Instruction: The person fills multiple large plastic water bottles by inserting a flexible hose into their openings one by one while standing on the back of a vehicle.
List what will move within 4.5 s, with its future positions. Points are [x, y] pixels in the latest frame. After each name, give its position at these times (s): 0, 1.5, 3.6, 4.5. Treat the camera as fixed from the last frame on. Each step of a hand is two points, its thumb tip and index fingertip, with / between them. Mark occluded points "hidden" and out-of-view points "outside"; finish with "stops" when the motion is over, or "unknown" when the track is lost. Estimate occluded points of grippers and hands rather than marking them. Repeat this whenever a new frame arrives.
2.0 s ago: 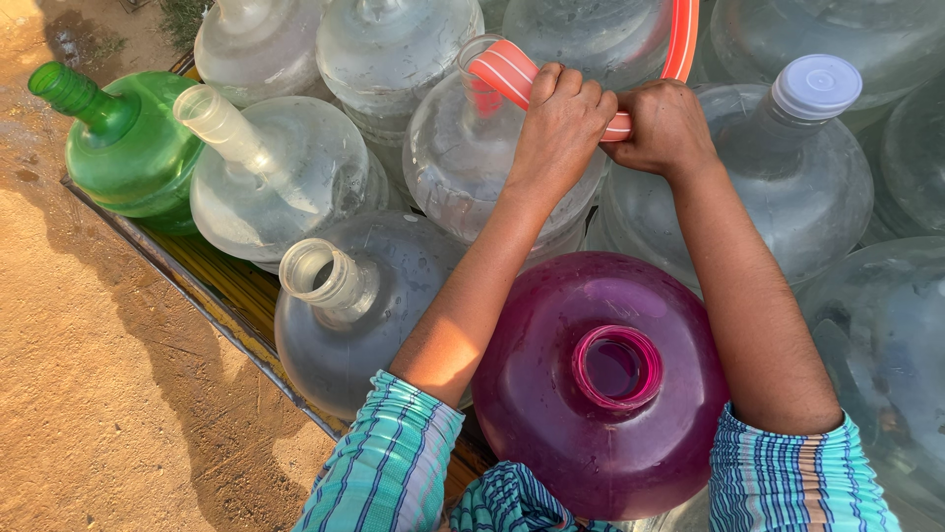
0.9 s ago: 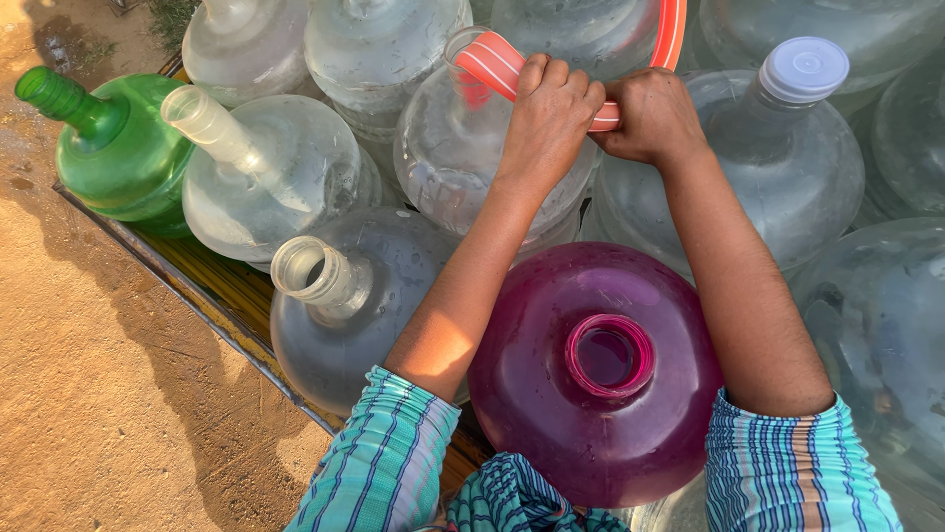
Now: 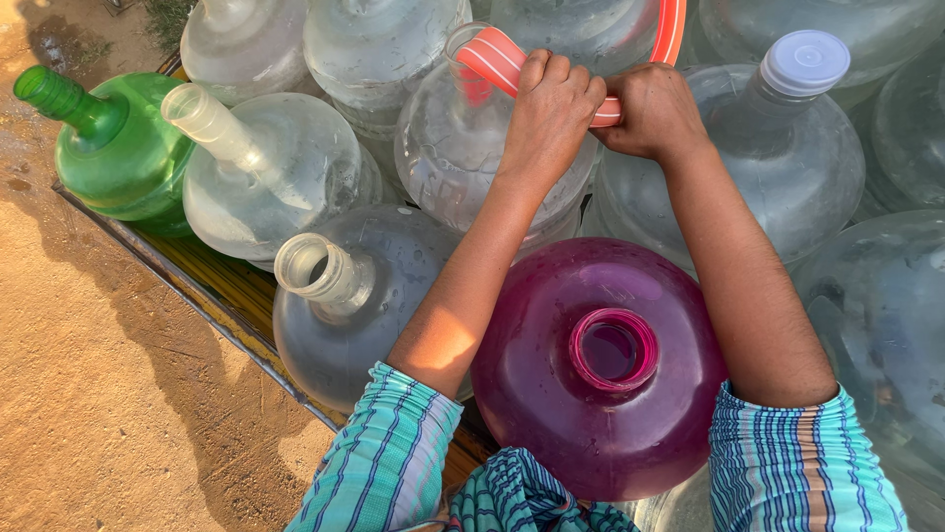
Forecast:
orange hose with white stripes: [608, 112] [614, 109] [187, 23] [241, 69]
left hand: [574, 101]/[585, 94] [576, 98]/[589, 92] [208, 71]/[186, 44] [236, 114]/[231, 98]

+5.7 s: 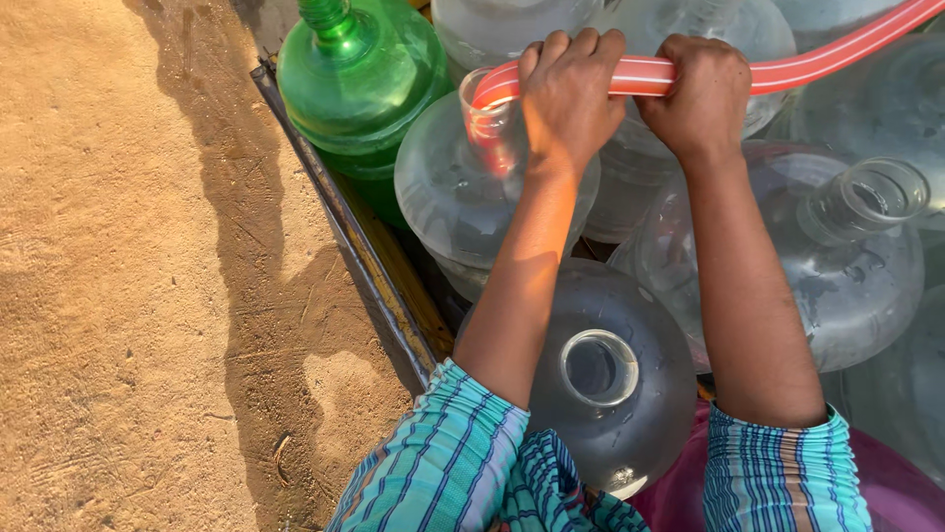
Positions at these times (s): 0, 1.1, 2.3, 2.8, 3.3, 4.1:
orange hose with white stripes: [641, 75] [662, 66] [685, 73] [678, 74] stops
left hand: [606, 81]/[612, 52] [615, 65]/[629, 50] [643, 82]/[662, 61] [643, 81]/[658, 62] [642, 75]/[659, 65] [642, 80]/[659, 71]
right hand: [648, 80]/[666, 79] [684, 83]/[687, 72] [672, 83]/[684, 67] [671, 79]/[684, 74] stops

